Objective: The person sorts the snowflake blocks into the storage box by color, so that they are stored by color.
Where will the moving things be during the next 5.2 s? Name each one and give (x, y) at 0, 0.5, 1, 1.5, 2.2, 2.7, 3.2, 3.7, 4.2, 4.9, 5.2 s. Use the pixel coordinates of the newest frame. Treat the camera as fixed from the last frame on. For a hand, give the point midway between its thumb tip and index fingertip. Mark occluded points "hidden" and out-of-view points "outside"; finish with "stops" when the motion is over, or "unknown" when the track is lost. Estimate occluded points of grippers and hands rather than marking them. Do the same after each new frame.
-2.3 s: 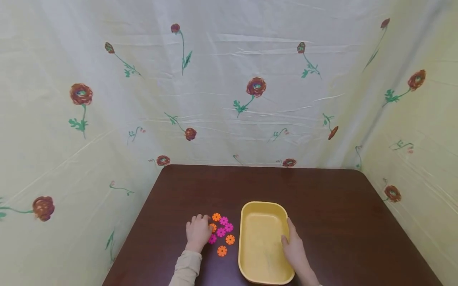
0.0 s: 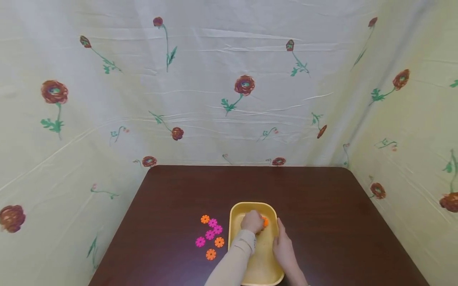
orange snowflake block: (205, 219) (205, 219) (205, 219) (205, 219) (205, 219) (205, 219) (206, 218) (206, 218) (203, 221) (205, 215) (213, 209)
left hand: (257, 222) (255, 223) (258, 221) (248, 197) (210, 200) (200, 214) (199, 217) (199, 216) (196, 221) (197, 213) (204, 207)

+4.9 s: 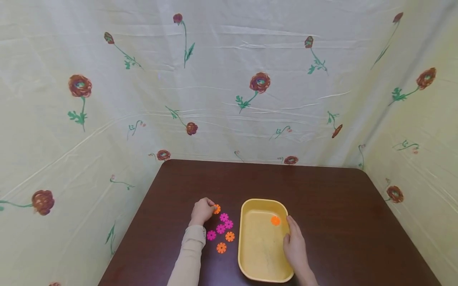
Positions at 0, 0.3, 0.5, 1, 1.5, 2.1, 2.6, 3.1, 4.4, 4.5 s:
orange snowflake block: (217, 209) (224, 204) (231, 202) (251, 201) (269, 213) (267, 218) stops
left hand: (208, 207) (216, 202) (222, 199) (243, 198) (260, 209) (258, 216) (257, 215) (260, 214) (225, 215) (224, 219)

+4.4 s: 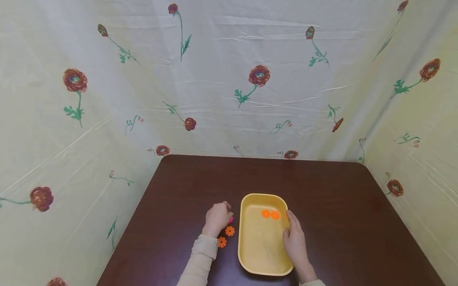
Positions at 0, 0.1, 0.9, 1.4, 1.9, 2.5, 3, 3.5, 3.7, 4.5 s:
orange snowflake block: (230, 231) (230, 231) (230, 231) (231, 231) (229, 220) (247, 197) (268, 205) (276, 216) (277, 220) (277, 225)
left hand: (224, 210) (224, 214) (223, 228) (223, 228) (220, 218) (238, 195) (259, 201) (267, 212) (268, 216) (267, 220)

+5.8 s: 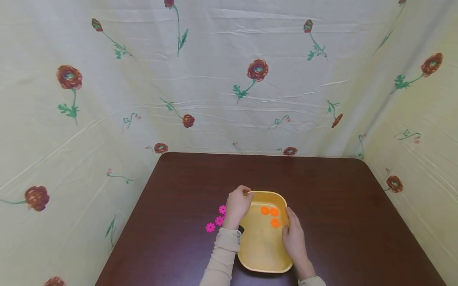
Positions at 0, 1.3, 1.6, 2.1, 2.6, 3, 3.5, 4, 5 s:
orange snowflake block: (220, 236) (220, 236) (221, 237) (222, 238) (221, 238) (220, 238) (221, 228) (233, 209) (268, 206)
left hand: (245, 191) (218, 225) (217, 230) (217, 237) (215, 238) (212, 235) (212, 222) (224, 204) (257, 202)

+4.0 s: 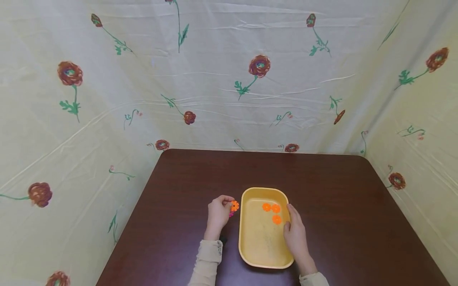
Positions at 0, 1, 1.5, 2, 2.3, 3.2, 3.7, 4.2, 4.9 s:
orange snowflake block: (235, 206) (269, 203) (270, 214) (268, 217) stops
left hand: (226, 201) (259, 199) (261, 208) (259, 211) (257, 212) (259, 206) (245, 187) (222, 189) (215, 199)

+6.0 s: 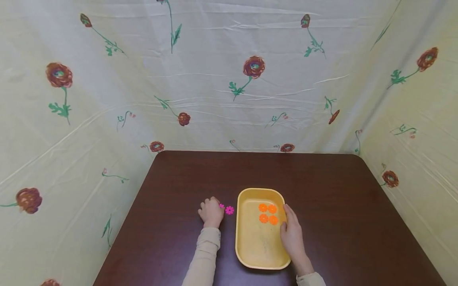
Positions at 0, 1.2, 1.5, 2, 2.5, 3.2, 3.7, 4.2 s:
pink snowflake block: (221, 207) (238, 192) (249, 194) (266, 204) (269, 215) (274, 231) stops
left hand: (214, 206) (228, 188) (240, 190) (256, 201) unknown

